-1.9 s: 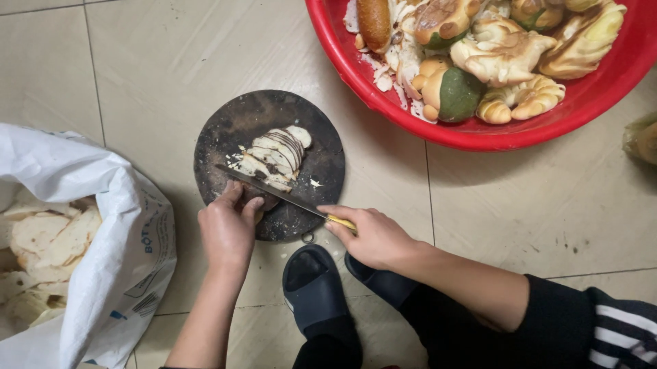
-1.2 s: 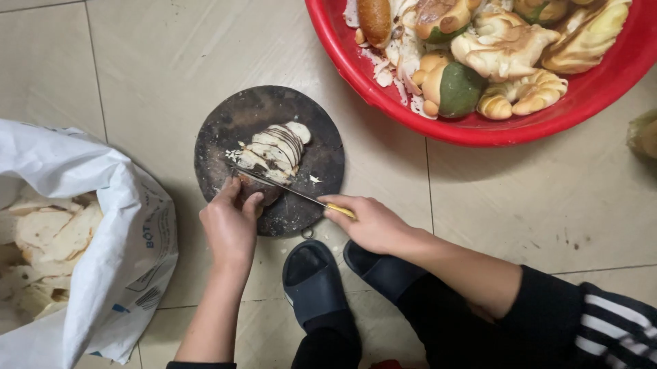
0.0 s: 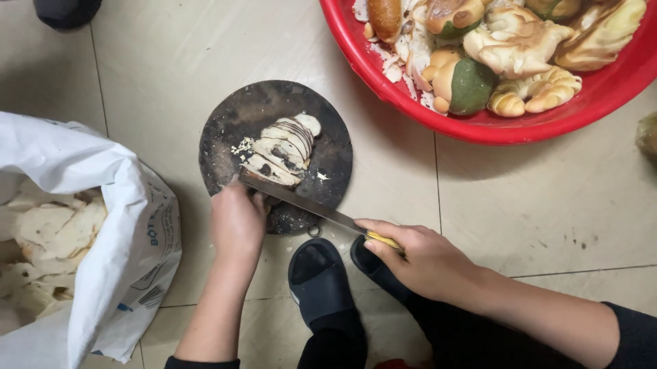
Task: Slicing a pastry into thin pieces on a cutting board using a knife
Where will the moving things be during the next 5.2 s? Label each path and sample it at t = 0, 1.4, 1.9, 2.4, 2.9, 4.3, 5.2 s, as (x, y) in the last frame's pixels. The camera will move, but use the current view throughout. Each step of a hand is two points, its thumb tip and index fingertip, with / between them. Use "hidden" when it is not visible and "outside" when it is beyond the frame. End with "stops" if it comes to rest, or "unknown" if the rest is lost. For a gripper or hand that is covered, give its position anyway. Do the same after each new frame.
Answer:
knife with yellow handle: (319, 210) (278, 185) (297, 197) (310, 205) (261, 179) (314, 210) (286, 193)
left hand: (253, 201)/(246, 199) (265, 194)/(253, 181) (264, 194)/(250, 183) (258, 195)/(257, 198) (267, 193)/(250, 180) (272, 200)/(261, 192) (274, 204)/(252, 188)
right hand: (376, 247)/(362, 225) (317, 212)/(306, 197) (346, 230)/(331, 210) (360, 237)/(342, 218) (300, 207)/(292, 193) (364, 242)/(346, 222) (328, 219)/(315, 206)

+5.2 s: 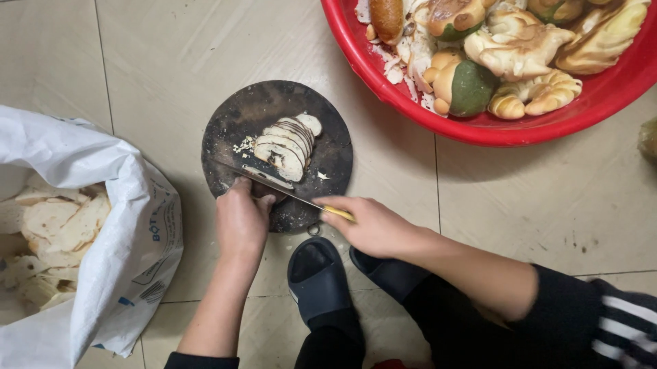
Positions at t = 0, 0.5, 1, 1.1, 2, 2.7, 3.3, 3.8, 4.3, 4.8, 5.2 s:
knife with yellow handle: (285, 192) (306, 202) (268, 180) (288, 190) (304, 206) (256, 180) (270, 186) (291, 197) (305, 199) (309, 203) (307, 207)
left hand: (274, 203)/(253, 187) (271, 200)/(249, 181) (271, 198)/(249, 179) (270, 199)/(247, 180) (264, 200)/(253, 198) (267, 197)/(255, 194) (269, 199)/(251, 185) (271, 200)/(248, 182) (270, 200)/(243, 180) (269, 206)/(246, 189) (264, 201)/(252, 202)
right hand: (326, 218)/(314, 204) (347, 230)/(334, 214) (306, 209)/(298, 194) (328, 217)/(317, 203) (353, 238)/(337, 219) (299, 206)/(289, 192) (315, 215)/(303, 200) (334, 226)/(321, 211) (348, 227)/(334, 212) (360, 237)/(343, 218) (358, 237)/(341, 220)

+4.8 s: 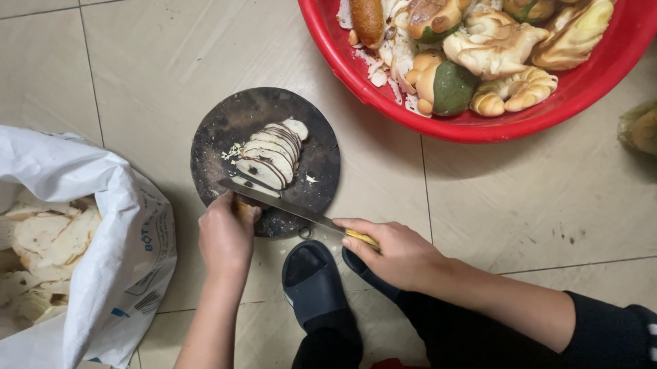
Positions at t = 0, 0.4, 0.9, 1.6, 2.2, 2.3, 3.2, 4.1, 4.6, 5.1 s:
knife with yellow handle: (298, 211) (296, 215) (259, 198) (254, 196) (272, 203) (258, 196) (288, 216) (244, 197) (288, 212) (286, 210)
left hand: (261, 215)/(238, 199) (256, 210)/(244, 212) (258, 212)/(244, 210) (257, 213)/(241, 200) (258, 215)/(241, 201) (258, 214)/(241, 199) (251, 214)/(240, 213) (256, 214)/(244, 210) (258, 213)/(243, 205) (258, 214)/(241, 199)
right hand: (350, 242)/(333, 224) (347, 243)/(330, 227) (305, 226)/(294, 211) (299, 224)/(287, 209) (311, 226)/(301, 213) (298, 218)/(290, 207) (342, 245)/(325, 227) (289, 221)/(283, 209) (336, 241)/(321, 224) (330, 239)/(317, 221)

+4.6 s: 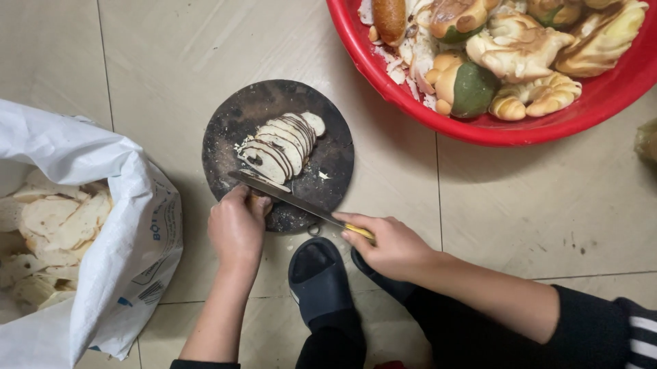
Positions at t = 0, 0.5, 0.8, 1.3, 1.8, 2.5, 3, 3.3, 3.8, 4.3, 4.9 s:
knife with yellow handle: (302, 204) (300, 202) (274, 187) (304, 208) (311, 213) (251, 184) (270, 190) (279, 192) (308, 214) (262, 195) (274, 194)
left hand: (268, 205)/(253, 195) (268, 205)/(251, 189) (269, 205)/(251, 187) (263, 203)/(254, 195) (258, 204)/(255, 210) (263, 203)/(256, 208) (264, 203)/(258, 203) (266, 202)/(254, 193) (256, 206)/(256, 208) (258, 206)/(259, 210) (264, 203)/(256, 198)
right hand: (349, 236)/(333, 218) (343, 233)/(329, 215) (314, 214)/(304, 200) (355, 242)/(338, 221) (362, 245)/(344, 227) (296, 214)/(285, 199) (312, 221)/(302, 203) (323, 222)/(313, 205) (362, 247)/(345, 227) (309, 225)/(297, 208) (317, 222)/(306, 204)

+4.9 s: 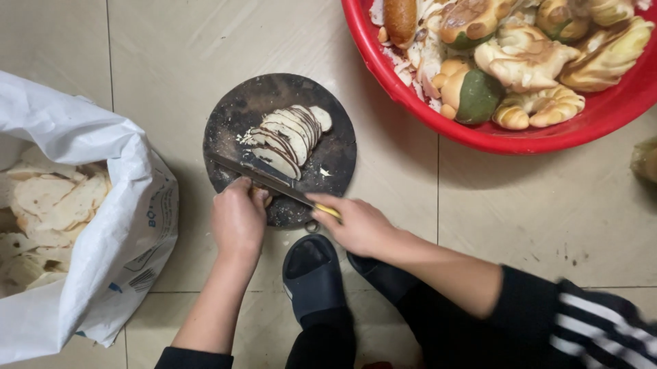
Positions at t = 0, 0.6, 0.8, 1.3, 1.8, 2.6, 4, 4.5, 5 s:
knife with yellow handle: (277, 187) (303, 206) (311, 211) (264, 186) (279, 189) (309, 210) (304, 193) (309, 212) (290, 203)
right hand: (318, 216)/(308, 199) (353, 239)/(336, 218) (361, 245)/(344, 225) (308, 216)/(299, 201) (321, 218)/(311, 201) (360, 245)/(345, 224) (347, 222)/(334, 204) (360, 244)/(343, 224) (333, 231)/(323, 215)

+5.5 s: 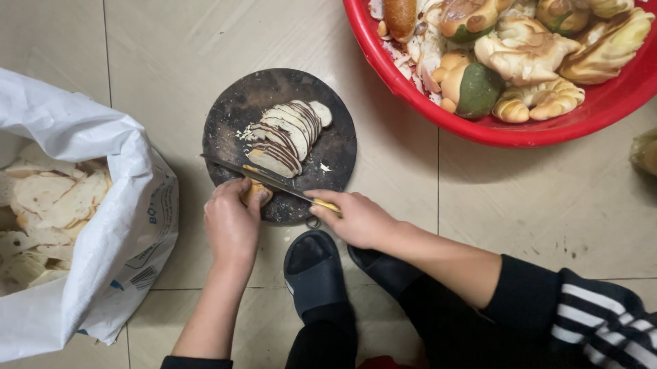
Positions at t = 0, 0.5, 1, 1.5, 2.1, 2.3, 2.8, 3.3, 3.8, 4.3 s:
knife with yellow handle: (273, 183) (312, 203) (290, 187) (313, 211) (270, 184) (316, 204) (322, 211) (306, 206) (306, 202) (315, 214)
left hand: (266, 196)/(251, 185) (263, 197)/(248, 189) (264, 199)/(246, 184) (255, 201)/(248, 198) (263, 199)/(252, 189) (263, 200)/(250, 188) (261, 201)/(250, 192) (259, 203)/(252, 199) (264, 201)/(252, 190) (257, 203)/(249, 199)
right hand: (315, 211)/(305, 197) (362, 235)/(348, 216) (330, 211)/(321, 197) (364, 246)/(348, 226) (315, 215)/(306, 199) (365, 237)/(353, 219) (369, 243)/(353, 224) (350, 234)/(335, 217) (352, 233)/(341, 217) (365, 247)/(350, 228)

